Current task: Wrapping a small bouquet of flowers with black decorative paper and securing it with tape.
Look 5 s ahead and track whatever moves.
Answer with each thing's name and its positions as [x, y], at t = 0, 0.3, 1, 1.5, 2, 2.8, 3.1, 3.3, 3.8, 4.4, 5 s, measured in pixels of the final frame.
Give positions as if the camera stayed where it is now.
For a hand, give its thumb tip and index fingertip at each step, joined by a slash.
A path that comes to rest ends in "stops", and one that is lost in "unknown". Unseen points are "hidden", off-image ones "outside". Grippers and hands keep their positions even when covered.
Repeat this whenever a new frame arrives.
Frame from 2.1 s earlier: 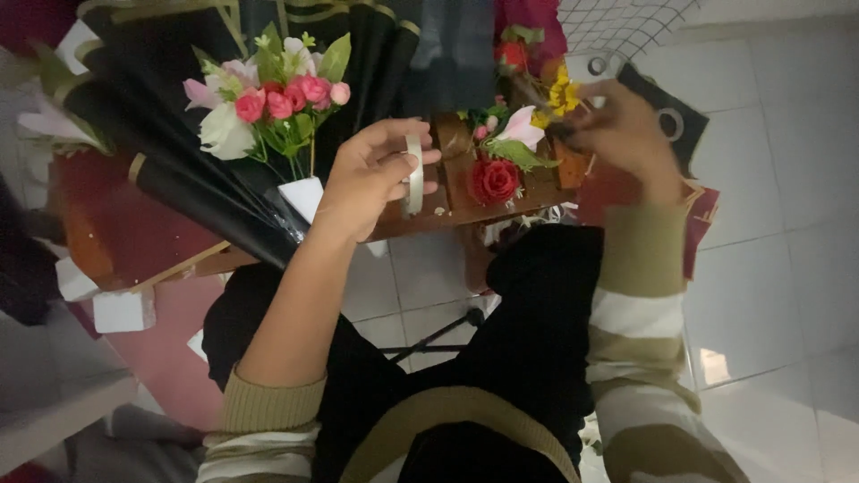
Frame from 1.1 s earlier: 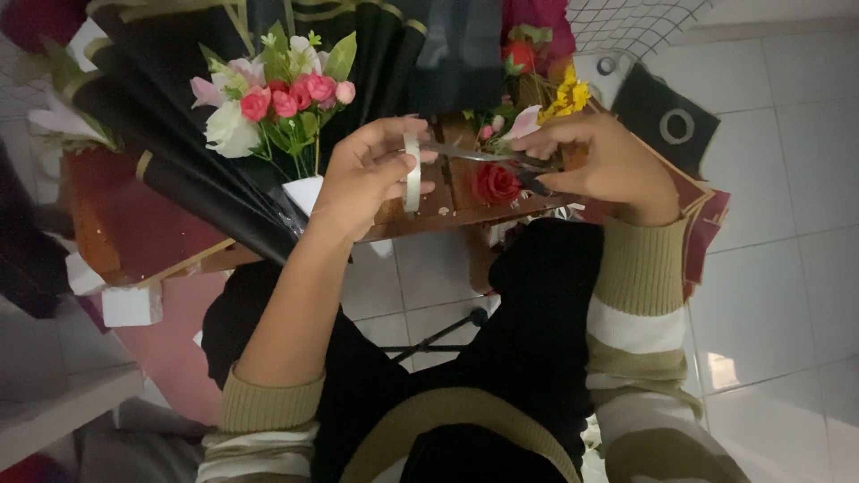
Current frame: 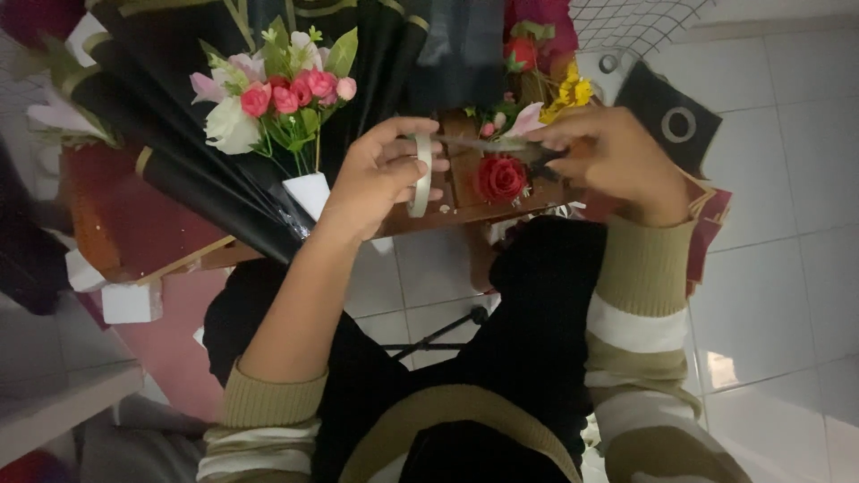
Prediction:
roll of clear tape: [421, 176] [422, 174] [427, 176] [431, 178] [432, 193] [433, 206] [428, 203] [425, 177] [423, 149] [416, 149] [416, 152]
black-handled scissors: [513, 149] [562, 97] [541, 103] stops
left hand: [422, 166]/[433, 122] [418, 171]/[431, 120] [425, 175]/[440, 126] [427, 174]/[436, 126] [426, 179]/[433, 154] [413, 171]/[419, 140] [413, 169]/[419, 136] [415, 168]/[419, 131] [422, 165]/[393, 82] stops
right hand: [552, 169]/[534, 140] [585, 126]/[588, 118] [545, 113]/[566, 115] [437, 133]/[439, 124] [385, 221]/[396, 209] [378, 216]/[369, 197] [371, 218]/[343, 156] [411, 183]/[392, 129] [431, 147]/[424, 123] [429, 152]/[425, 142] [430, 155]/[427, 153]

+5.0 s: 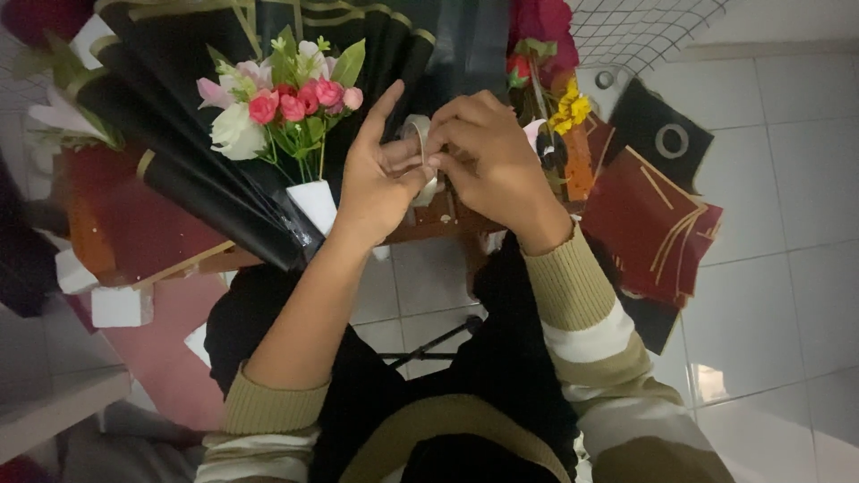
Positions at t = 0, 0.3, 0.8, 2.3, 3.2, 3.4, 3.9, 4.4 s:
roll of clear tape: [421, 160] [423, 157] [424, 161] [419, 150] [420, 155] [424, 160] [422, 186] [420, 178]
left hand: [424, 175]/[397, 89] [426, 170]/[396, 88] [433, 167]/[403, 92] [419, 174]/[394, 85] [428, 169]/[408, 98] [426, 168]/[425, 119] [433, 158]/[440, 144] [422, 168]/[430, 138]
right hand: [435, 163]/[433, 161] [437, 161]/[432, 153] [437, 160]/[434, 152] [436, 158]/[433, 134] [435, 146]/[436, 135] [436, 145]/[441, 151] [439, 130]/[444, 134] [565, 153]/[569, 140]

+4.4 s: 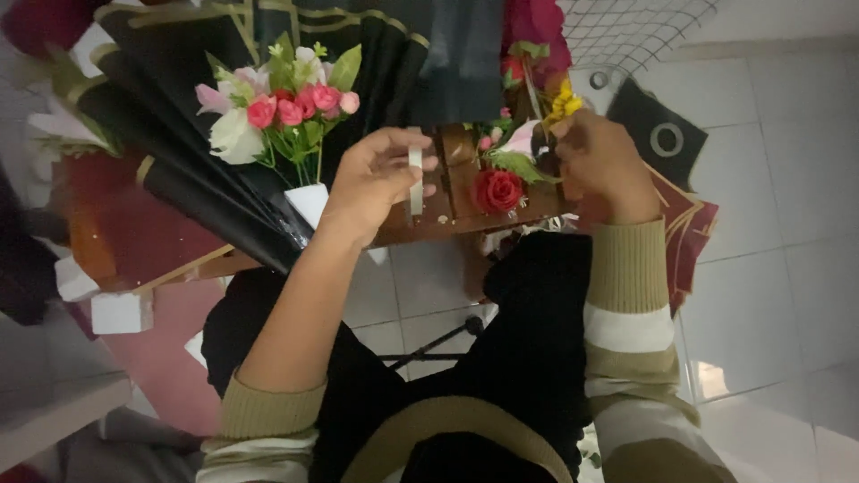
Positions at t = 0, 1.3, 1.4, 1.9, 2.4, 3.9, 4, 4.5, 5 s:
roll of clear tape: [416, 180] [402, 180] [404, 180] [412, 184] [413, 184] [420, 181] [427, 184] [436, 200] [434, 200]
black-handled scissors: [540, 118] [514, 168] [506, 172] [486, 166] [494, 158] hidden [519, 164] stops
left hand: [418, 170]/[425, 140] [403, 164]/[413, 139] [406, 167]/[415, 139] [416, 171]/[421, 137] [417, 173]/[422, 133] [420, 177]/[393, 108] [424, 187]/[411, 120] [439, 183]/[433, 137] [428, 184]/[425, 133]
right hand: [560, 153]/[564, 140] [557, 197]/[531, 154] [540, 200]/[516, 157] [522, 192]/[500, 152] [530, 174]/[514, 151] [426, 171]/[434, 168] [412, 200]/[419, 195] [395, 216]/[401, 202] [393, 217]/[389, 178]

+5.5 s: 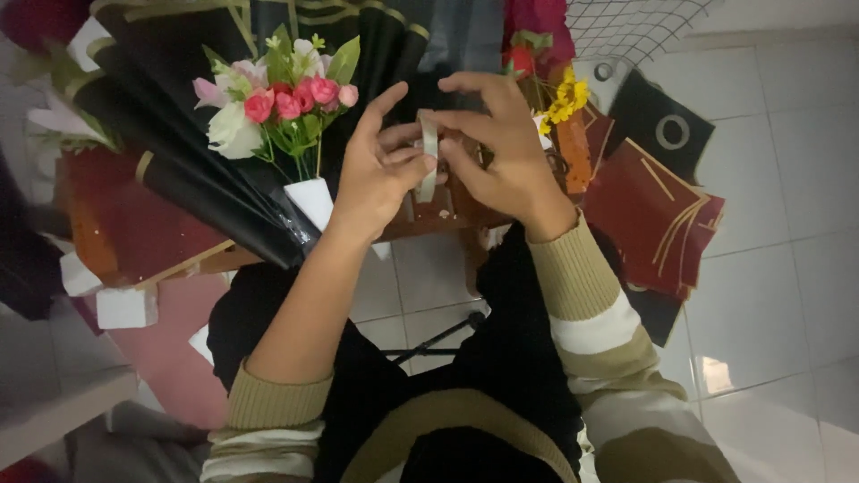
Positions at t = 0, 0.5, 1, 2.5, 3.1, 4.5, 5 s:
roll of clear tape: [427, 157] [422, 155] [415, 157] [433, 204] [424, 186] [420, 185] [427, 189]
black-handled scissors: [525, 154] [525, 154] [525, 154] [525, 154] [521, 159] [505, 164] [504, 167]
left hand: [432, 164]/[402, 89] [422, 172]/[394, 89] [419, 167]/[396, 97] [438, 169]/[446, 165] [424, 168]/[427, 146] [424, 171]/[430, 140] [436, 184]/[440, 140]
right hand: [446, 145]/[426, 117] [436, 151]/[437, 145] [430, 145]/[434, 143] [527, 130]/[514, 117] [535, 187]/[541, 162] [543, 185]/[522, 147] [534, 184]/[515, 154]

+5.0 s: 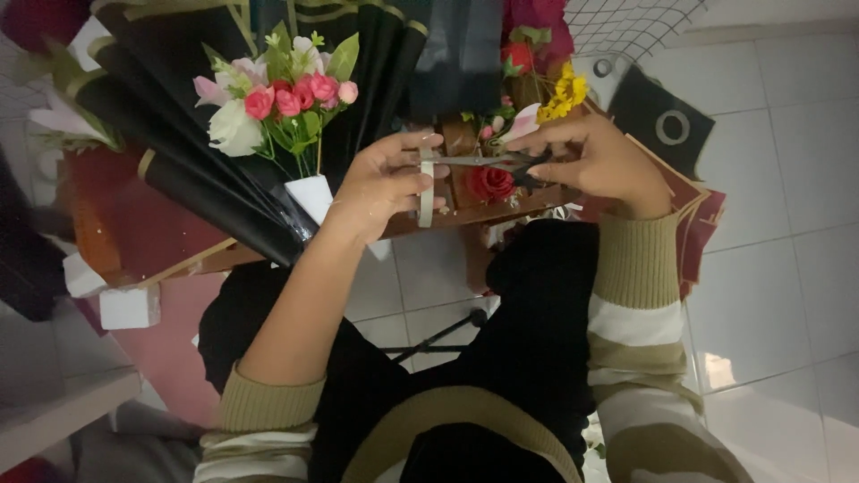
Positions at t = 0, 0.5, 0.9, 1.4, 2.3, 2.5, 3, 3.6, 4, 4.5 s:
roll of clear tape: [425, 186] [428, 184] [438, 193] [441, 195] [441, 199] [440, 200] [440, 198] [441, 195] [447, 194] [529, 120]
black-handled scissors: [499, 161] [527, 132] [483, 142] stops
left hand: [435, 181]/[438, 138] [433, 185]/[421, 112] [437, 199]/[441, 128] [437, 199]/[443, 127] [433, 176]/[429, 131] [426, 172]/[435, 130] [441, 170]/[445, 140] [441, 194]/[434, 123] [439, 196]/[445, 126] [277, 170]/[263, 127]
right hand: [533, 180]/[513, 151] [547, 154]/[550, 123] [499, 128]/[493, 105] [436, 133]/[443, 134] [395, 187]/[397, 184] [393, 183]/[392, 173] [393, 180]/[392, 124] [484, 170]/[442, 121] [472, 168]/[462, 150] [572, 103]/[571, 113]

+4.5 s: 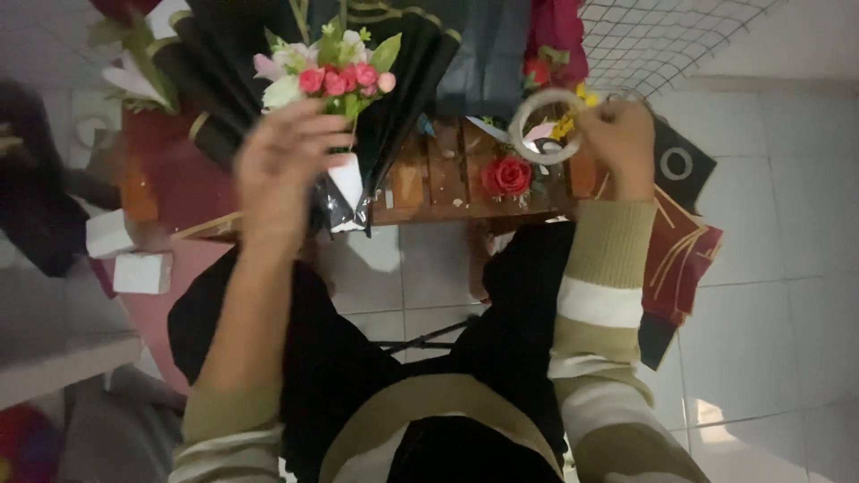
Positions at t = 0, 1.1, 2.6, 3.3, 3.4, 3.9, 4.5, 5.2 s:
roll of clear tape: [548, 126] [519, 137] stops
flower bouquet in black wrapping: [327, 105] [324, 120] [384, 105] [394, 101] stops
left hand: [321, 141]/[312, 101] [300, 200]/[292, 200] [267, 226]/[250, 220] [278, 222]/[259, 221] [280, 224]/[259, 221] [283, 221]/[263, 226] [281, 223]/[271, 223] [273, 220]/[270, 221]
right hand: [587, 116]/[585, 126] [322, 203]/[370, 171] [365, 194]/[425, 151] [323, 255]/[291, 218] [327, 255]/[294, 216] [327, 246]/[294, 218] [331, 254]/[298, 211] [329, 251]/[298, 209]

